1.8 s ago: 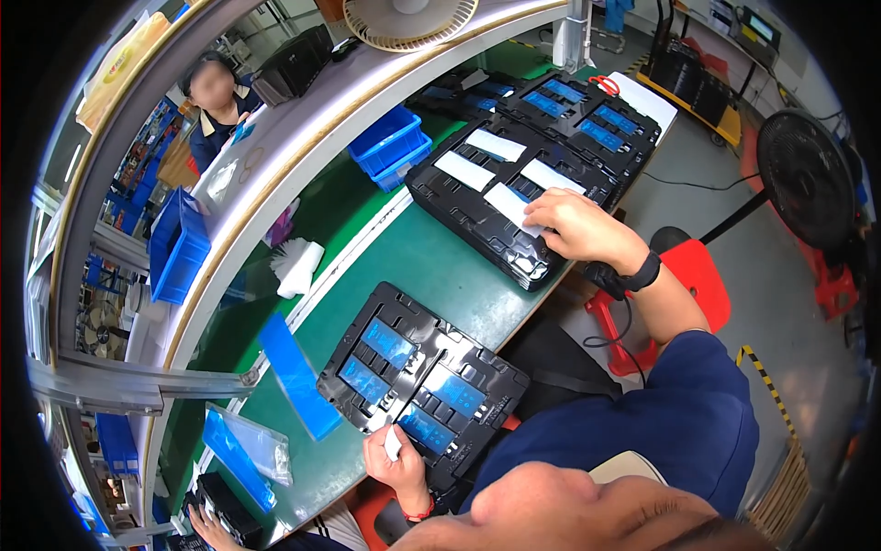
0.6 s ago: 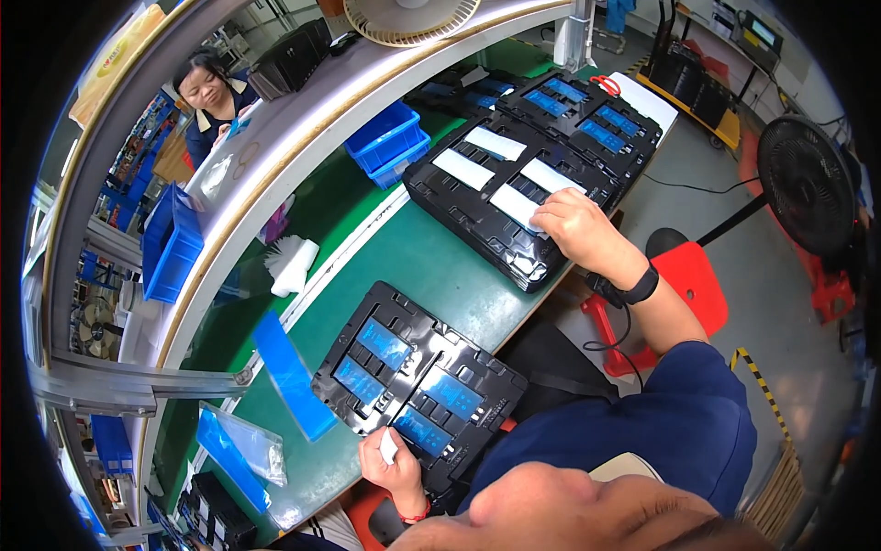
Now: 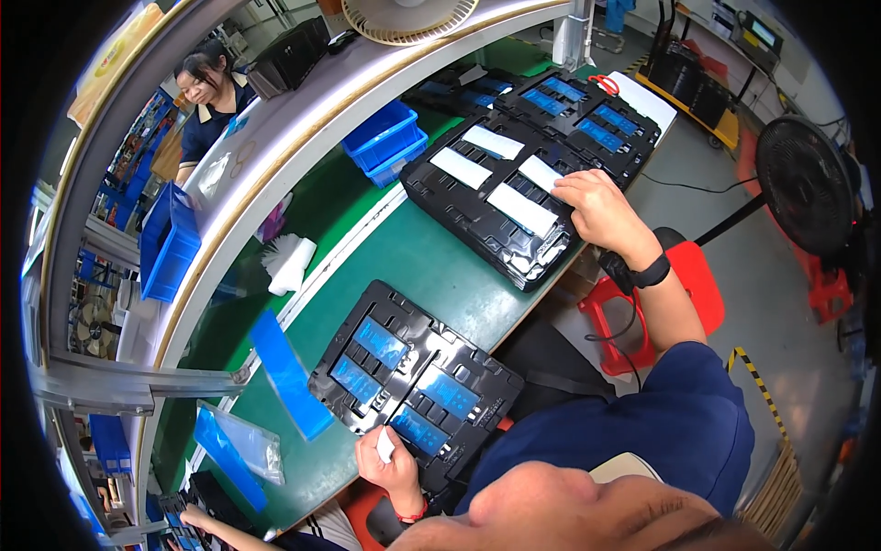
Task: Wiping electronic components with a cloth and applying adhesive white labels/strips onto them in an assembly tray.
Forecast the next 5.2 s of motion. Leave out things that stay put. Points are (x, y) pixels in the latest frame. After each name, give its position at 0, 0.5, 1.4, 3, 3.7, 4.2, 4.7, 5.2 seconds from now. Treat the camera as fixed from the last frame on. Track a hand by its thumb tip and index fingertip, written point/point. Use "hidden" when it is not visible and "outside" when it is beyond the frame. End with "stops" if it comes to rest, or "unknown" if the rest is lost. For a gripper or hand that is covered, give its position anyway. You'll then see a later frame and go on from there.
blue battery: (380, 343) (380, 343) (380, 343) (380, 343) (380, 343) (380, 343) (380, 335) (355, 336)
bunch of white strips: (384, 444) (383, 439) (393, 433) (401, 388) (332, 422) (363, 384) (348, 356) (336, 331)
white foam strip: hidden hidden hidden hidden hidden (372, 378) (417, 362) (408, 363)
left hand: (387, 429)/(383, 430) (387, 424)/(383, 428) (396, 420)/(391, 421) (404, 393)/(394, 391) (329, 414)/(318, 392) (389, 379)/(369, 362) (379, 350)/(378, 311) (352, 344)/(345, 332)
right hand: (584, 208)/(557, 191) (570, 182)/(548, 170) (512, 144)/(488, 131) (673, 235)/(609, 237) (497, 228)/(477, 214) (384, 361)/(388, 353) (415, 341)/(414, 337) (408, 341)/(411, 337)

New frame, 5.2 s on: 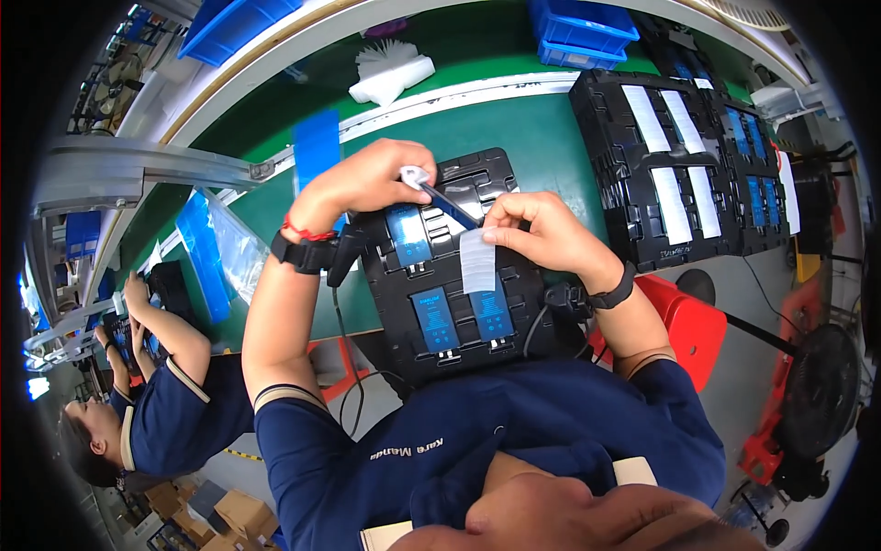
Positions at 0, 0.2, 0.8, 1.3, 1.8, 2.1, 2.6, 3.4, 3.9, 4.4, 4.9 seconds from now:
blue battery: (449, 207) (415, 168) (465, 212) stops
blue battery: (409, 234) (409, 234) (409, 234) (409, 234) (409, 234) (411, 233) (414, 230) (344, 210) (408, 234) stops
bunch of white strips: (413, 176) (360, 144) (437, 168) (447, 184) (402, 189) (416, 209) (407, 203) (289, 202) (380, 208) (363, 201) (421, 251)
white foam strip: (478, 260) (475, 232) (476, 250) (475, 252) (475, 252) hidden hidden hidden hidden hidden hidden
white foam strip: hidden hidden hidden hidden hidden (435, 208) (455, 225) (413, 246) (422, 265) (420, 264) hidden
left hand: (423, 200)/(422, 183) (400, 163)/(398, 154) (461, 188)/(466, 174) (464, 196)/(471, 180) (422, 196)/(429, 154) (450, 221)/(445, 184) (385, 213)/(419, 194) (320, 207)/(321, 195) (403, 208)/(409, 197) (389, 210)/(383, 169) (455, 265)/(447, 225)
right hand: (489, 237)/(493, 234) (486, 203)/(491, 194) (476, 192)/(475, 184) (481, 189)/(478, 180) (494, 211)/(490, 187) (444, 210)/(453, 202) (458, 221)/(464, 223) (417, 227)/(426, 216) (414, 205)/(418, 201) (441, 193)/(437, 171) (454, 239)/(461, 237)

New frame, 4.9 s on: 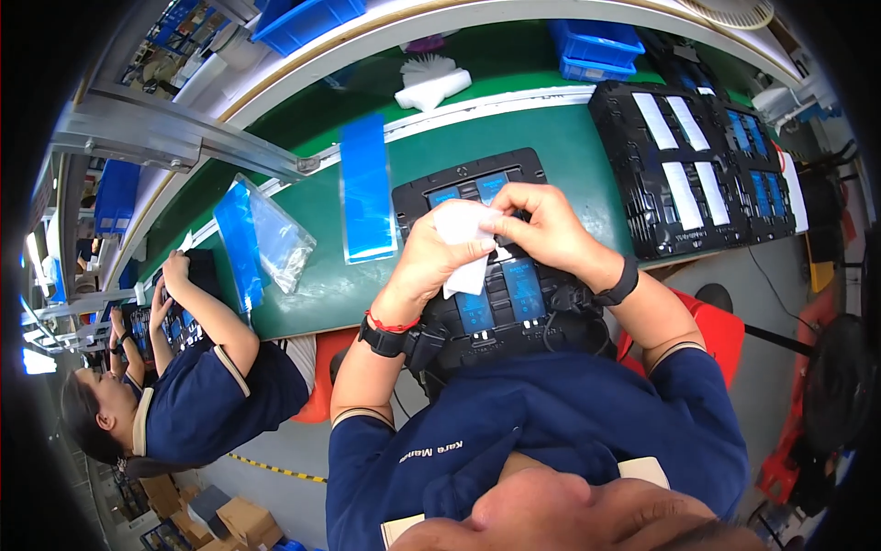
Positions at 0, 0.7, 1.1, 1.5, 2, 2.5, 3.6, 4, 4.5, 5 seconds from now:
blue battery: (474, 306) (474, 306) (474, 306) (474, 306) (474, 306) (474, 306) (469, 300) (483, 300) (462, 296) (437, 291)
bunch of white strips: (460, 234) (504, 266) (473, 261) (502, 263) (502, 263) (504, 261) hidden hidden hidden (391, 273)
white foam strip: (479, 231) (555, 314) (531, 305) (532, 324) hidden hidden hidden hidden hidden hidden
white foam strip: hidden hidden hidden hidden hidden hidden (499, 280) (510, 302) (511, 300) (469, 310)
left hand: (491, 245)/(483, 212) (499, 283)/(505, 261) (499, 282)/(503, 264) (520, 283)/(529, 264) (523, 277)/(531, 260) (524, 276)/(534, 257) (456, 299)/(471, 264) (470, 297)/(492, 268) (455, 300)/(462, 287) (420, 278)/(424, 268)
right hand: (490, 223)/(496, 222) (561, 291)/(564, 286) (529, 275)/(534, 267) (528, 272)/(529, 261) (534, 269)/(529, 260) (536, 262)/(533, 255) (516, 253)/(520, 249) (526, 266)/(530, 260) (525, 268)/(533, 265) (472, 284)/(476, 277)

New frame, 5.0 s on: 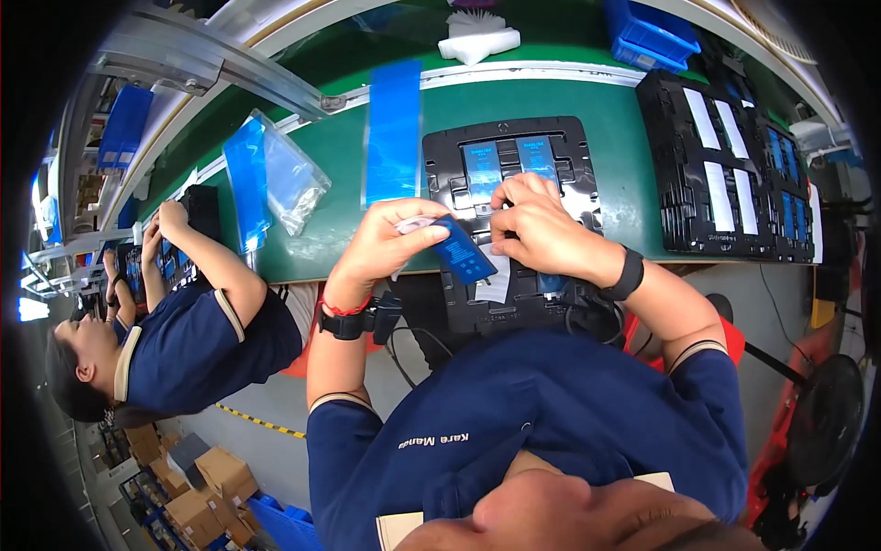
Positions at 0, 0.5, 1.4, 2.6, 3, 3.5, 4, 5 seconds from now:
blue battery: (461, 251) (490, 262) (498, 266) stops
bunch of white strips: (414, 225) (450, 232) (450, 242) (461, 232) (458, 228) (439, 226) (426, 234) (459, 251)
white foam strip: (493, 275) (503, 297) (503, 303) (503, 303) (503, 303) (503, 303) (503, 303) hidden
left hand: (445, 234)/(450, 224) (482, 244)/(489, 232) (480, 237)/(479, 185) (477, 227)/(478, 194) (477, 218)/(472, 188) (463, 220)/(454, 183) (440, 220)/(430, 188) (478, 246)/(471, 201)
right hand: (497, 249)/(502, 242) (503, 240)/(504, 234) (531, 238)/(530, 214) (555, 202)/(555, 199) (546, 214)/(554, 197) (510, 152)/(519, 150) (501, 203)/(505, 200) (581, 212)/(588, 206)

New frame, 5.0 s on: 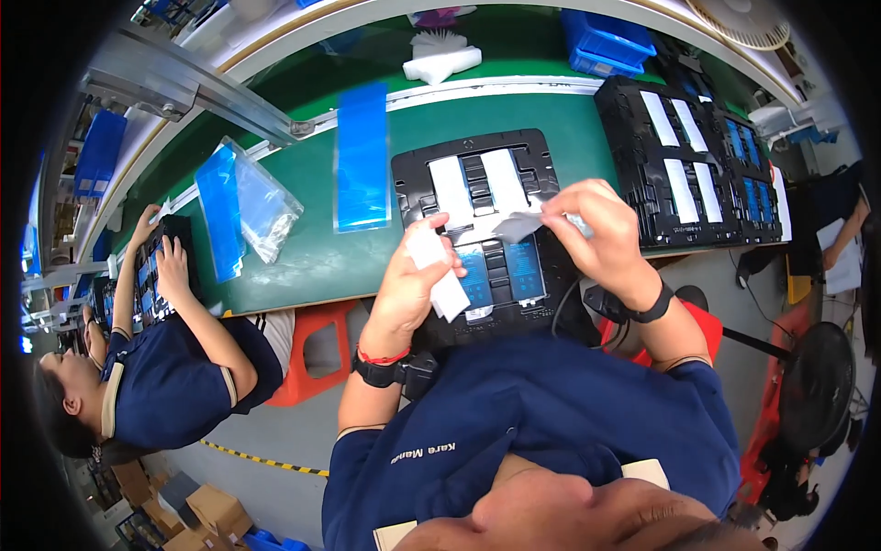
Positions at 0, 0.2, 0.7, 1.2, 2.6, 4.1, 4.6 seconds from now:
black plastic tray: (486, 229) (486, 229) (486, 229) (486, 229) (486, 229) (500, 220) (631, 169)
bunch of white strips: (435, 266) (441, 271) (465, 273) (384, 276) hidden (393, 286) (517, 200)
white foam strip: (504, 180) (504, 180) (504, 180) (504, 180) (504, 180) (513, 168) (647, 121)
white foam strip: (452, 190) (452, 190) (452, 190) (452, 190) (452, 190) (456, 176) (598, 112)
white foam strip: (520, 225) (524, 265) (526, 271) (526, 271) (526, 271) (540, 264) (667, 218)
white foam strip: hidden hidden hidden (478, 251) (472, 282) (474, 271) (601, 206)
left hand: (453, 260)/(444, 217) (465, 267)/(453, 224) (493, 279)/(482, 239) (425, 282)/(412, 260) (466, 302)/(481, 284) (414, 277)/(401, 266) (555, 209)/(535, 189)
right hand: (551, 219)/(557, 212) (547, 293)/(547, 286) (521, 305)/(536, 274) (510, 269)/(514, 265) (538, 304)/(524, 278) (567, 249)/(573, 213) (686, 212)/(691, 182)

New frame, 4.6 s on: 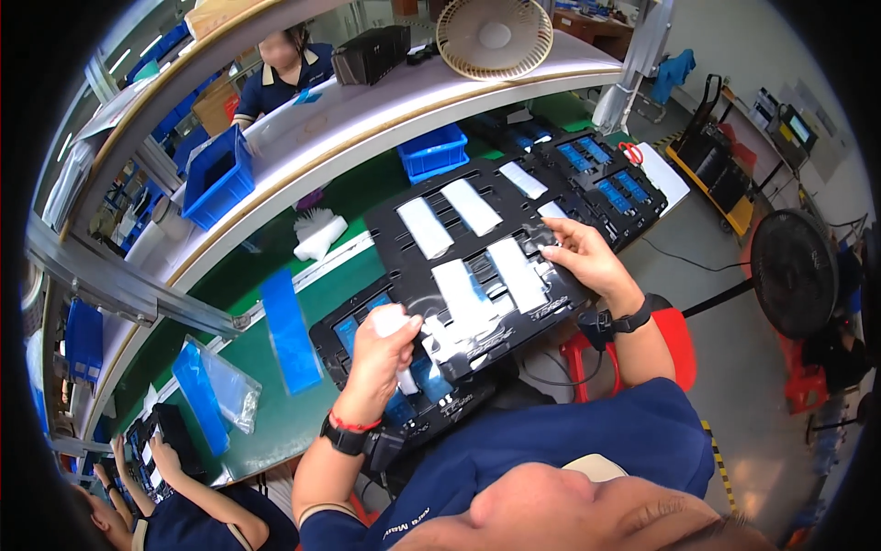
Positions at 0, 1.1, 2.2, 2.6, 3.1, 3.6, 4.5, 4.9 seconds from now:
black plastic tray: (472, 255) (523, 214) stops
bunch of white strips: (391, 328) (477, 264) (361, 379) (342, 389) (347, 384) (365, 371) hidden hidden
white foam strip: (471, 207) (521, 180) stops
white foam strip: (424, 227) (489, 192) stops
white foam strip: (518, 274) (561, 226) (557, 219) stops
white foam strip: (463, 298) (525, 244) (527, 229) (534, 226) (537, 232) (538, 239) stops
left hand: (420, 321)/(403, 313) (502, 258)/(485, 259) (374, 360)/(368, 354) (347, 370)/(344, 365) (348, 363)/(343, 349) (369, 356)/(356, 332) (342, 338)/(363, 319) (337, 342)/(343, 334)
right hand: (543, 255)/(538, 227) (579, 214)/(582, 197) (529, 258)/(528, 241) (542, 250)/(540, 250) (549, 249)/(542, 249) (532, 263)/(515, 236) (400, 325)/(404, 323) (393, 330)/(398, 323)

